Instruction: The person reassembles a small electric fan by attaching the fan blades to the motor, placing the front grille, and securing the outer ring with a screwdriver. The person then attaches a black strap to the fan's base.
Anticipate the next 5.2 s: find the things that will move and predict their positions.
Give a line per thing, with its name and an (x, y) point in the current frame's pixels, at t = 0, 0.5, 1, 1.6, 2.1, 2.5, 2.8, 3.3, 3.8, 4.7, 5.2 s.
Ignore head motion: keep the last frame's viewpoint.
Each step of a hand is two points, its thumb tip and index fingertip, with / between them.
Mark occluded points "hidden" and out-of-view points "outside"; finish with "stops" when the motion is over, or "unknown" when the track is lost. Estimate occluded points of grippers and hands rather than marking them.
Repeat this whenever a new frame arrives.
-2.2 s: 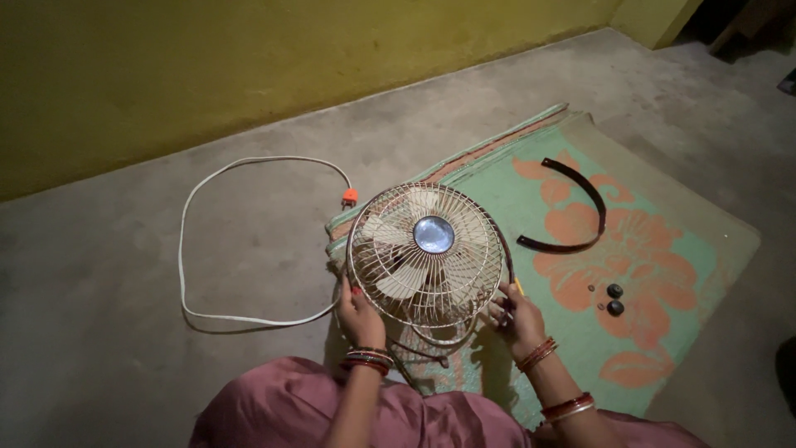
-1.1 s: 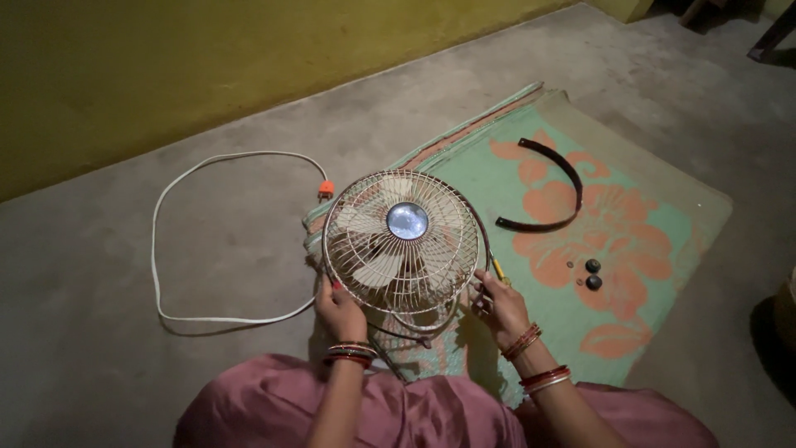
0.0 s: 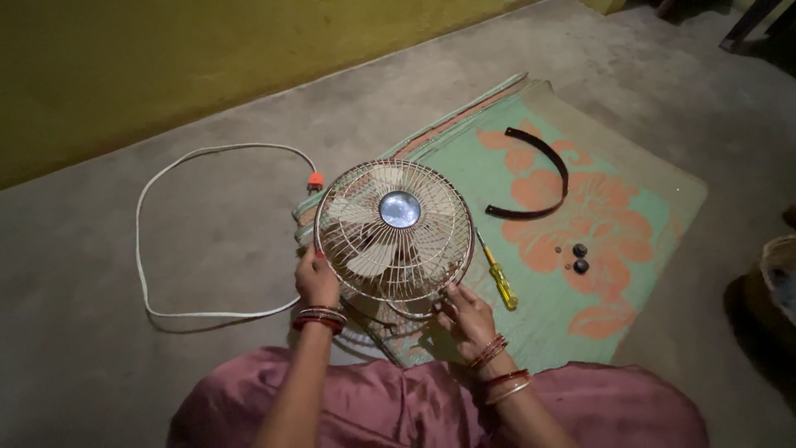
left hand: (318, 256)/(313, 242) (317, 253)/(313, 241) (316, 249)/(313, 237) (323, 250)/(325, 246) (324, 259)/(322, 247) (341, 280)/(324, 264) (362, 291)/(343, 280) (379, 299)/(368, 286) (380, 299)/(380, 292) (385, 295)/(372, 290) (383, 290)/(369, 291)
right hand: (451, 286)/(446, 284) (444, 292)/(445, 285) (438, 294)/(439, 288) (437, 293)/(438, 291) (435, 294)/(440, 293) (433, 293)/(442, 290) (430, 293)/(442, 288) (429, 286)/(440, 282) (431, 285)/(439, 283) (426, 286)/(436, 283) (421, 285)/(433, 281)

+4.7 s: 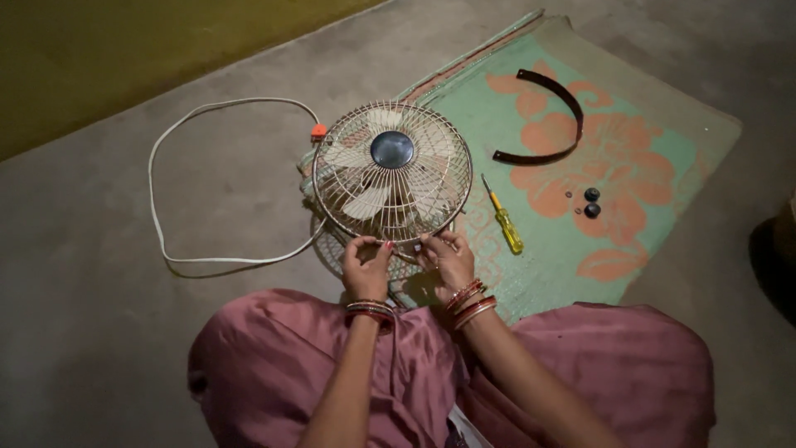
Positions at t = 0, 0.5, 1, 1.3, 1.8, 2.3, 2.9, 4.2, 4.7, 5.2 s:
small white electric fan with wire cage: (392, 173) (391, 173) (391, 169) (393, 165) (391, 166) (391, 164) (394, 165) (387, 137) (387, 123) (385, 121)
thin dark outer grille ring: (471, 183) (470, 183) (470, 179) (470, 176) (469, 179) (469, 176) (471, 178) (445, 130) (449, 107) (446, 103)
left hand: (387, 244)/(373, 240) (385, 240)/(371, 241) (384, 235)/(383, 244) (388, 229)/(384, 233) (386, 231)/(388, 232) (387, 233)/(383, 238) (390, 230)/(377, 235) (385, 152)/(373, 155) (392, 152)/(389, 131) (410, 147)/(403, 124)
right hand: (427, 235)/(437, 232) (422, 234)/(434, 231) (421, 228)/(434, 227) (427, 220)/(439, 219) (427, 218)/(439, 217) (425, 220)/(437, 219) (427, 220)/(438, 219) (410, 157)/(412, 147) (417, 140)/(413, 126) (416, 142)/(419, 130)

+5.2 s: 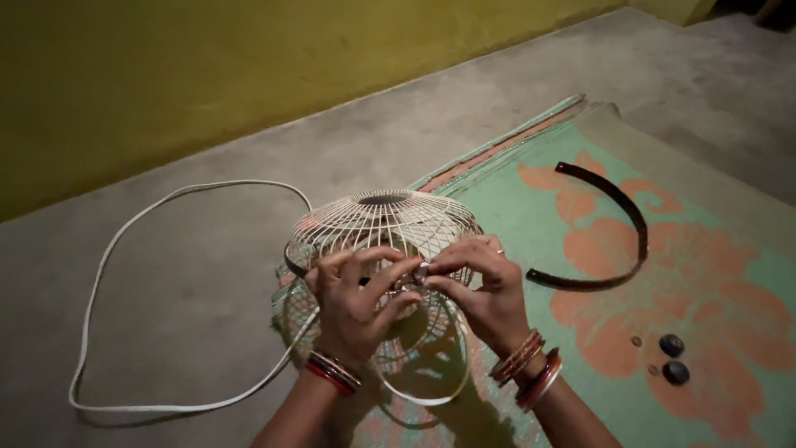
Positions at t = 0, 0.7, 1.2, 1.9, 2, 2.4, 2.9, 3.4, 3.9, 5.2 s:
small white electric fan with wire cage: (383, 253) (394, 248) (394, 251) (385, 222) (382, 220) stops
thin dark outer grille ring: (475, 231) (483, 236) (450, 254) (429, 225) (431, 226) (436, 227) (427, 226) (429, 224) (395, 224) (419, 224)
yellow screwdriver: (544, 351) (544, 351) (538, 354) (472, 285) (447, 281) (446, 250) (438, 241) (443, 239) (438, 225) (443, 230)
left hand: (418, 293)/(409, 259) (415, 279)/(402, 257) (406, 273)/(393, 256) (359, 243)/(353, 225) (363, 241)/(354, 223) (364, 242)/(358, 220) (363, 243)/(359, 219) (368, 242)/(362, 217) (365, 241)/(362, 217) (371, 241)/(365, 219)
right hand: (428, 282)/(432, 267) (432, 275)/(420, 256) (532, 362)/(552, 350) (496, 305)/(498, 311) (478, 289)/(475, 295) (465, 255)/(461, 257) (448, 238)/(458, 253) (456, 248)/(456, 245) (491, 239)/(452, 214) (466, 257)/(452, 234)

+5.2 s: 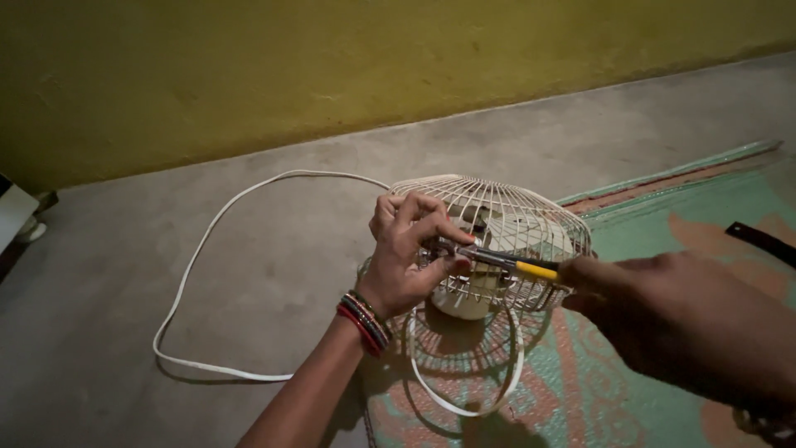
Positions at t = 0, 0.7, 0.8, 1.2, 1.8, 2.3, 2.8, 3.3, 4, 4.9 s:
thin dark outer grille ring: (529, 261) (545, 265) (549, 268) (547, 270) (537, 263) (510, 261) (541, 266) (508, 261) (551, 262) (546, 268)
yellow screwdriver: (544, 273) (549, 272) (558, 277) (556, 281) (546, 276) (543, 268) (560, 280) (547, 269) (565, 274) (564, 285)
right hand: (580, 316)/(564, 283) (580, 305)/(589, 259) (586, 306)/(596, 285) (580, 299)/(584, 302) (625, 312)/(576, 274) (600, 298)/(584, 244) (596, 318)/(583, 284) (627, 292)/(571, 265) (607, 324)/(593, 271) (590, 293)/(574, 286)

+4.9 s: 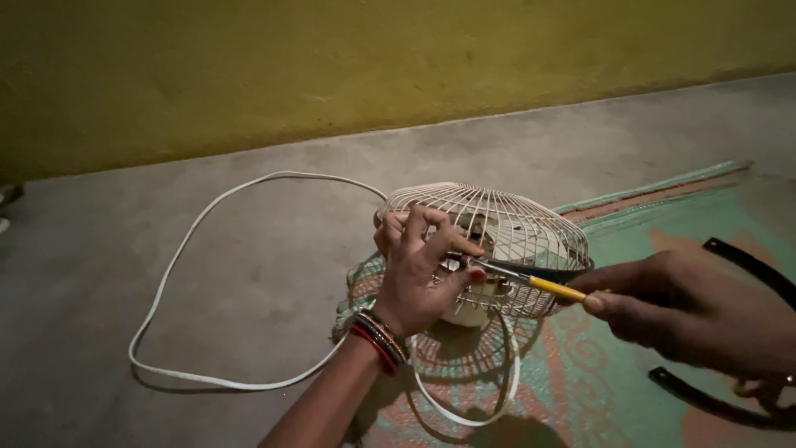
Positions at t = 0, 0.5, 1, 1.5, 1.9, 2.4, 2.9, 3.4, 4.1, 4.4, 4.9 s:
small white electric fan with wire cage: (479, 251) (476, 252) (474, 252) (475, 254) (474, 251) (470, 250) (472, 250) (472, 240) stops
thin dark outer grille ring: (547, 274) (537, 270) (511, 267) (508, 268) (533, 260) (504, 262) (535, 263) (527, 238) stops
yellow screwdriver: (563, 291) (547, 280) (563, 280) (553, 270) (536, 276) (542, 265) (551, 275) (519, 263) (542, 265) (546, 257) (540, 264)
left hand: (481, 278)/(473, 253) (480, 274)/(469, 249) (485, 274)/(473, 258) (483, 273)/(469, 250) (475, 267)/(460, 247) (478, 271)/(473, 255) (488, 282)/(470, 248) (476, 262)/(457, 236) (467, 254)/(450, 232) (471, 258)/(448, 233) (471, 253)/(456, 232)
right hand: (590, 300)/(572, 292) (615, 309)/(565, 273) (600, 312)/(602, 282) (578, 293)/(576, 288) (599, 302)/(569, 263) (591, 295)/(569, 253) (572, 300)/(560, 280) (582, 280)/(531, 249) (578, 280)/(577, 284) (574, 273)/(582, 272) (562, 269)/(577, 284)

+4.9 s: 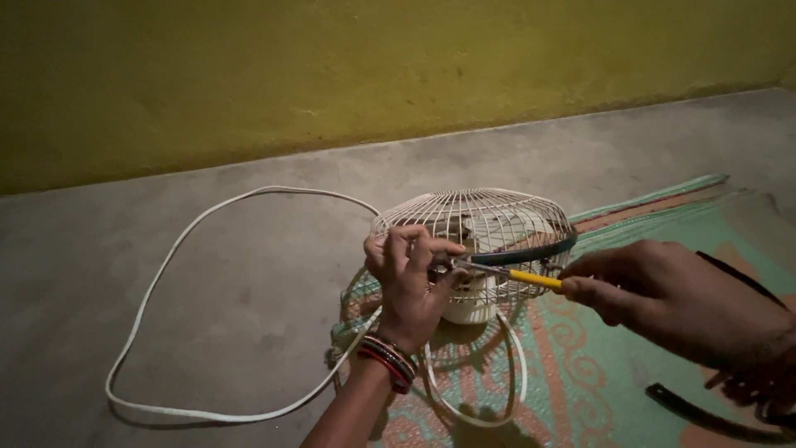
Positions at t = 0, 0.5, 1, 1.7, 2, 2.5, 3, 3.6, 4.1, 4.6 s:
thin dark outer grille ring: (531, 254) (533, 263) (529, 259) (505, 253) (529, 252) (528, 251) (527, 252) (501, 257) (499, 259) (516, 257)
yellow screwdriver: (542, 281) (552, 280) (535, 278) (520, 260) (541, 264) (529, 272) (536, 275) (510, 266) (506, 267) (530, 272)
left hand: (472, 270)/(456, 249) (473, 276)/(458, 248) (467, 270)/(451, 245) (464, 263)/(461, 251) (467, 265)/(463, 252) (477, 270)/(463, 252) (468, 263)/(466, 254) (482, 287)/(464, 261) (464, 269)/(467, 263) (479, 284)/(469, 258)
right hand: (566, 287)/(580, 300) (574, 287)/(584, 301) (585, 309)/(554, 268) (573, 286)/(544, 243) (569, 283)/(573, 283) (595, 284)/(570, 245) (556, 283)/(563, 286) (558, 273)/(544, 236) (548, 287)/(521, 245) (545, 292)/(525, 269)

